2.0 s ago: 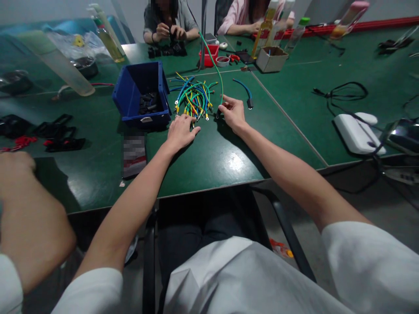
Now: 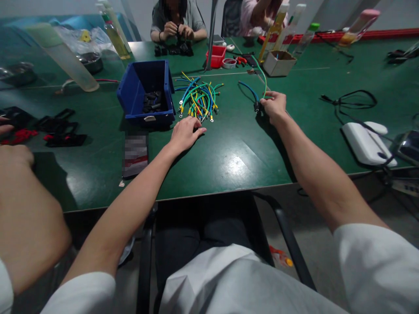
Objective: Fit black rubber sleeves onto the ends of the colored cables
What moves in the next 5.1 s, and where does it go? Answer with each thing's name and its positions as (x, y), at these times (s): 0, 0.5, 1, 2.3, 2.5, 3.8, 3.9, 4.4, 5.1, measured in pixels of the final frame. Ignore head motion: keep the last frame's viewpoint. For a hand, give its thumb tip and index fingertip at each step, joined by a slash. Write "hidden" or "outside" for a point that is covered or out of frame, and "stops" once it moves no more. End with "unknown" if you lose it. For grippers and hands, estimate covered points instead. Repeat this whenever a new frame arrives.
green cable with black sleeve: (256, 73) (253, 79) (246, 86) stops
yellow-green cable with red tip: hidden hidden hidden hidden hidden hidden hidden (194, 114) (193, 105)
left hand: (205, 130)/(200, 130) (205, 130)/(201, 130) (205, 130)/(200, 129) (202, 132)/(201, 129) (202, 129)/(200, 121) (194, 125)/(197, 119) (196, 125)/(196, 120) (192, 120)/(191, 115) (191, 116)/(191, 108)

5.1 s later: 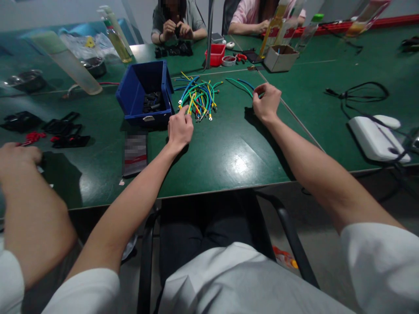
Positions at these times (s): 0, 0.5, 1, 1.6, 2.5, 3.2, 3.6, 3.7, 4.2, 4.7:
yellow-green cable with red tip: (191, 104) (189, 106) (196, 103) (210, 111) (212, 107) (212, 108) (212, 108) (212, 108) (210, 108) (215, 108)
left hand: (188, 115)/(189, 107) (188, 117)/(188, 107) (195, 113)/(195, 103) (203, 120)/(205, 117) (195, 118)/(195, 119) (193, 114)/(194, 119) (194, 113)/(196, 119) (194, 113)/(196, 119) (197, 116)/(197, 118) (189, 111)/(190, 111)
right hand: (253, 92)/(251, 93) (223, 106)/(220, 106) (200, 109)/(197, 109) (216, 96)/(217, 98) (231, 90)/(229, 98) (228, 87)/(229, 98) (230, 87)/(228, 97) (228, 87)/(227, 97) (221, 89)/(224, 97) (233, 85)/(227, 96)

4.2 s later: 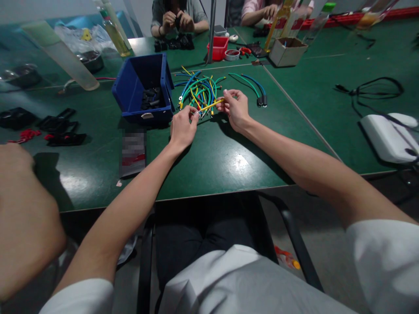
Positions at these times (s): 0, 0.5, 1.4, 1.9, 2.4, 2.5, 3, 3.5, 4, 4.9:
left hand: (199, 113)/(199, 115) (190, 108)/(191, 108) (175, 101)/(166, 110) (175, 104)/(164, 109) (178, 107)/(165, 103) (177, 108)/(164, 99) (176, 104)/(164, 100) (174, 107)/(162, 108) (173, 107)/(162, 108) (164, 92)/(156, 87)
right hand: (225, 84)/(228, 92) (237, 79)/(231, 92) stops

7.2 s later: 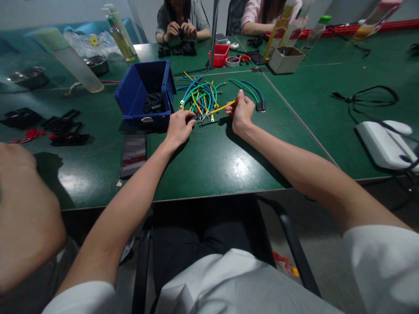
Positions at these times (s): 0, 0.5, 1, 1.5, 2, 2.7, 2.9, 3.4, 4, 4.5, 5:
left hand: (195, 121)/(196, 118) (195, 119)/(197, 117) (199, 121)/(201, 119) (199, 122)/(200, 119) (198, 122)/(199, 118) (202, 124)/(203, 121) (200, 124)/(202, 121) (199, 126)/(203, 123) (203, 123)/(204, 122) stops
right hand: (238, 85)/(235, 97) (238, 86)/(233, 98) (237, 86)/(232, 99) (235, 86)/(230, 99) (233, 86)/(227, 100) (231, 87)/(224, 102) (234, 87)/(226, 101) (234, 86)/(227, 100) (221, 91)/(224, 101) (202, 115)/(207, 116) (202, 114)/(210, 117)

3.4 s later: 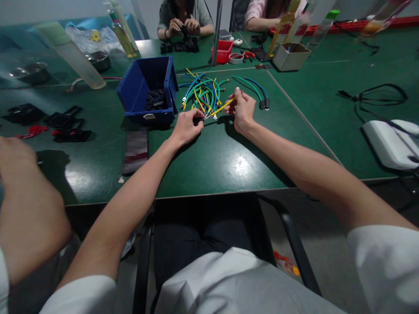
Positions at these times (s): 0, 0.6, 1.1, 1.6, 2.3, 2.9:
yellow-green cable with red tip: (221, 108) (222, 105) (229, 106) (227, 104) (223, 120) (226, 115)
right hand: (238, 82)/(231, 97) (225, 87)/(227, 98) (205, 111)/(210, 113) (205, 111)/(213, 114) (206, 118)/(211, 121) (204, 117)/(212, 119)

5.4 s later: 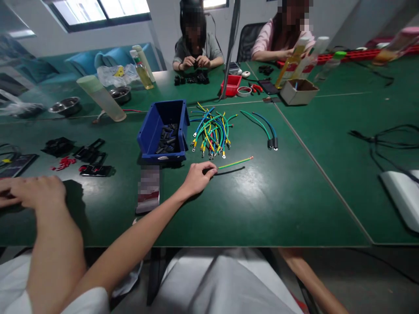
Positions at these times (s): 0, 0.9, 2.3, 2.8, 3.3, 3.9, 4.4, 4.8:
yellow-green cable with red tip: (232, 163) (236, 150) (233, 153) (234, 155) (236, 157) (232, 156) stops
black rubber sleeve: (208, 171) (212, 161) (217, 163) stops
left hand: (216, 171)/(218, 173) (218, 161)/(219, 162) (218, 164)/(220, 163) (218, 165)/(220, 166) stops
right hand: (268, 235)/(262, 230) (228, 147)/(231, 148) (223, 154)/(229, 155) (223, 156)/(227, 159) (224, 160)/(227, 161) (221, 160)/(226, 157) stops

